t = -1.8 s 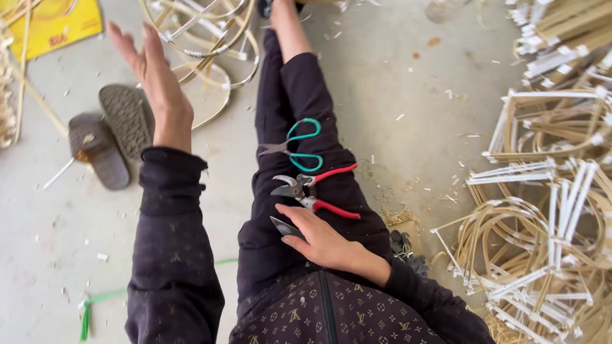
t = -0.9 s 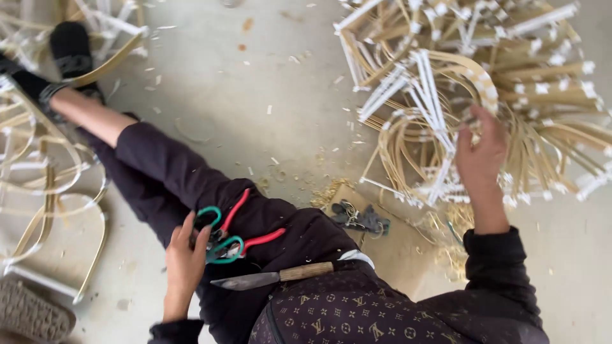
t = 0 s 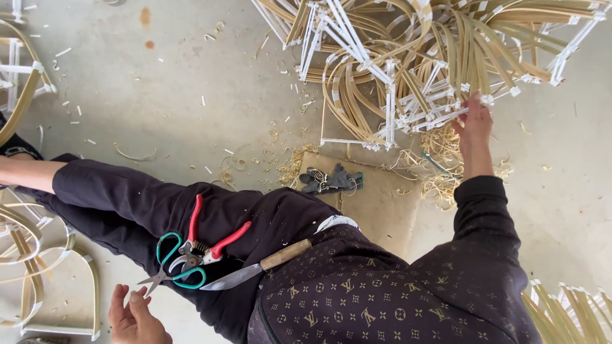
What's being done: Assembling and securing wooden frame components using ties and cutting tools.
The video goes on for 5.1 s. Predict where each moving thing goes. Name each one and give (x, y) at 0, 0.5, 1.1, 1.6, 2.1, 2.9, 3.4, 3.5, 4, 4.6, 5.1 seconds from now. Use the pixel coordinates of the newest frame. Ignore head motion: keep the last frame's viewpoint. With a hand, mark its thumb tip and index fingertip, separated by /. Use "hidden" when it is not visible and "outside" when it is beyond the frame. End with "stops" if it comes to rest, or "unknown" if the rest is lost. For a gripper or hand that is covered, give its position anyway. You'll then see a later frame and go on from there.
large bunch of bamboo frames: (387, 72) (360, 62) (227, 64) (203, 83) stops
small bunch of bamboo frames: hidden hidden hidden (441, 72) (441, 72) (417, 74) (411, 70) (429, 50) (307, 25) stops
clump of bamboo shavings: (445, 167) (445, 167) (445, 167) (445, 167) (445, 167) (445, 167) (445, 167) (445, 167) (445, 167) (457, 171) hidden
left hand: (134, 294)/(122, 288) (118, 285)/(106, 274) (120, 287)/(106, 276) (120, 304)/(111, 297) (112, 309)/(102, 300) (107, 338)/(96, 332) (103, 335)/(93, 326) (93, 342)/(84, 331) (101, 336)/(86, 327) (96, 321)/(85, 314) (114, 318)/(105, 307)
right hand: (471, 95)/(466, 102) (428, 44)/(433, 46) (235, 23)/(239, 21) (341, 122)/(345, 115) (391, 89)/(396, 82) (418, 70)/(441, 52) (392, 98)/(398, 88) (407, 85)/(415, 78) (396, 43)/(404, 24) (436, 160)/(441, 148) (442, 119)/(443, 130)

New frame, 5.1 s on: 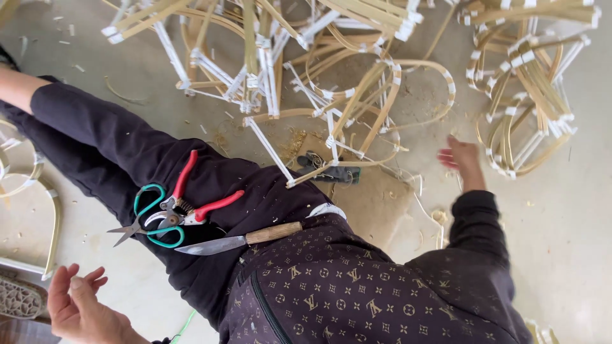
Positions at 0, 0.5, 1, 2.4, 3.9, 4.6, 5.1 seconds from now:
wooden-handled knife: (242, 240) (242, 240) (242, 240) (231, 245) (251, 278) (268, 270) (258, 277)
arched bamboo frame with white crossbars: hidden (543, 41) (154, 152) (216, 280) (252, 313) (260, 319) (266, 337)
left hand: (77, 283)/(68, 270) (102, 282)/(91, 272) (99, 270)/(69, 244) (178, 294)/(185, 271) (203, 313)/(212, 289) (210, 321)/(215, 292) (215, 337)/(227, 309)
right hand: (448, 137)/(445, 148) (545, 81)/(566, 74) (202, 120)/(180, 101) (211, 252)/(204, 247) (229, 280)/(224, 267) (246, 273)/(265, 282) (238, 279)/(237, 279)

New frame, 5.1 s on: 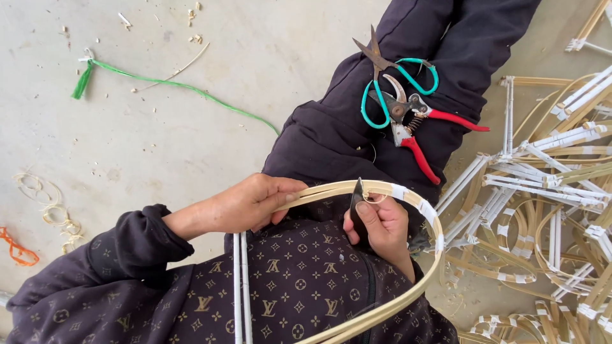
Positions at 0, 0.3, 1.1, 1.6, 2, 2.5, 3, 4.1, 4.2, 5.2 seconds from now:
wooden-handled knife: (361, 218) (370, 214) (446, 197) (374, 209) (358, 210) (368, 211) (399, 195) (390, 203) (394, 203) (378, 197)
arched bamboo frame with white crossbars: (335, 266) (344, 262) (313, 128) (390, 204) (424, 220) (405, 233) (355, 189) (493, 107) (503, 163) (431, 172)
left hand: (292, 194)/(316, 190) (298, 192)/(318, 188) (297, 154)/(301, 160) (340, 156)/(358, 130) (348, 153)/(369, 145) (329, 163)/(350, 157) (297, 171)/(320, 163) (376, 128)/(378, 118) (374, 138)/(386, 121) (365, 140)/(375, 132)
right hand: (363, 203)/(353, 194) (372, 199)/(362, 190) (455, 174)/(504, 131) (366, 171)/(354, 151) (351, 185)/(348, 158) (365, 184)/(363, 159) (394, 156)/(394, 142) (395, 137)/(383, 115) (399, 137)/(385, 127) (379, 156)/(378, 132)

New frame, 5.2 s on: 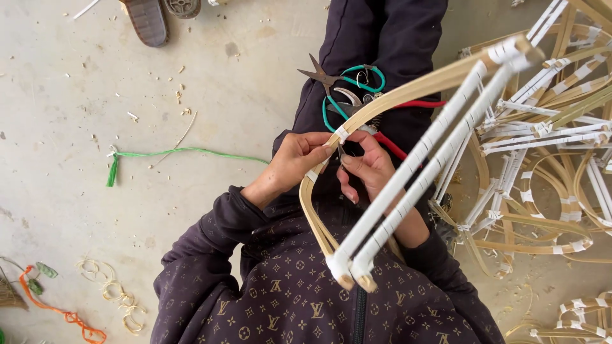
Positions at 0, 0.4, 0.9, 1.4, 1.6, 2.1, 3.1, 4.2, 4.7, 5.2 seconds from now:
wooden-handled knife: (361, 194) (361, 196) (360, 196) (360, 214) stops
arched bamboo frame with white crossbars: (402, 158) (402, 158) (407, 166) (343, 76) (370, 81) (366, 119) (338, 202) (302, 209) (297, 214) (305, 214)
white binding strip: hidden hidden hidden hidden hidden hidden (379, 83) (365, 143) (387, 161) (401, 146)
left hand: (331, 147)/(341, 138) (330, 152)/(340, 145) (328, 152)/(340, 144) (300, 133)/(310, 120) (309, 150)/(327, 127) (330, 137)/(316, 144) (348, 107)/(365, 78) (353, 145)/(366, 131) (366, 186)/(384, 143) (373, 187)/(377, 155)
right hand: (345, 157)/(341, 137) (341, 162)/(338, 140) (340, 165)/(336, 141) (327, 180)/(324, 143) (361, 108)/(359, 89) (356, 104)/(353, 105) (355, 105)/(414, 58) (377, 148)/(369, 131) (396, 161)/(401, 154) (414, 138)/(419, 127)

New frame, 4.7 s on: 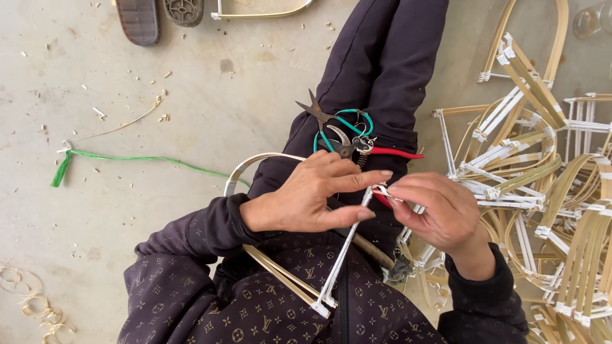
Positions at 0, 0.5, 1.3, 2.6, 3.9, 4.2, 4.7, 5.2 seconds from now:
arched bamboo frame with white crossbars: (296, 232) (302, 233) (302, 232) (304, 234) (301, 237) (296, 230) (302, 223) (303, 220)
white binding strip: (384, 192) (396, 180) (383, 176) (377, 168) (382, 169) (387, 173) (368, 156) (379, 167)
left hand: (366, 212)/(388, 176) (369, 214)/(376, 185) (366, 202)/(378, 193) (367, 188)/(379, 191) (360, 198)/(372, 192) (349, 182)/(369, 174) (352, 156)/(368, 152) (355, 154)/(370, 146)
right hand: (391, 193)/(400, 187) (407, 175)/(413, 166) (391, 162)/(394, 153) (385, 158)/(390, 151) (392, 151)/(406, 151) (409, 172)/(406, 166) (380, 191)/(371, 173) (381, 178)/(381, 154)

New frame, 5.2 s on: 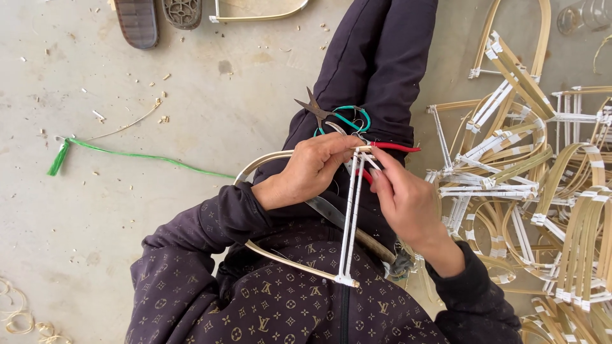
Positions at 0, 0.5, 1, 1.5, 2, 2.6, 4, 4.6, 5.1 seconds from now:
arched bamboo frame with white crossbars: (298, 216) (300, 222) (297, 229) (296, 226) (296, 215) (300, 232) (305, 216) (310, 219) (311, 220)
white binding strip: (371, 161) (374, 170) (386, 160) (380, 162) (366, 178) (380, 159) (365, 176) (374, 157) (379, 173)
left hand: (348, 149)/(362, 141) (351, 166)/(374, 152) (358, 178)/(375, 171) (354, 172)/(368, 165) (354, 153)/(369, 145) (363, 180)/(385, 172) (347, 146)/(362, 135) (356, 149)/(373, 134) (356, 149)/(374, 132)
right hand: (374, 172)/(373, 148) (383, 182)/(372, 182) (407, 147)/(403, 158) (396, 160)/(393, 171) (371, 198)/(371, 187) (392, 134)/(383, 150) (380, 189)/(380, 209) (378, 155)/(380, 148) (377, 155)/(372, 144)

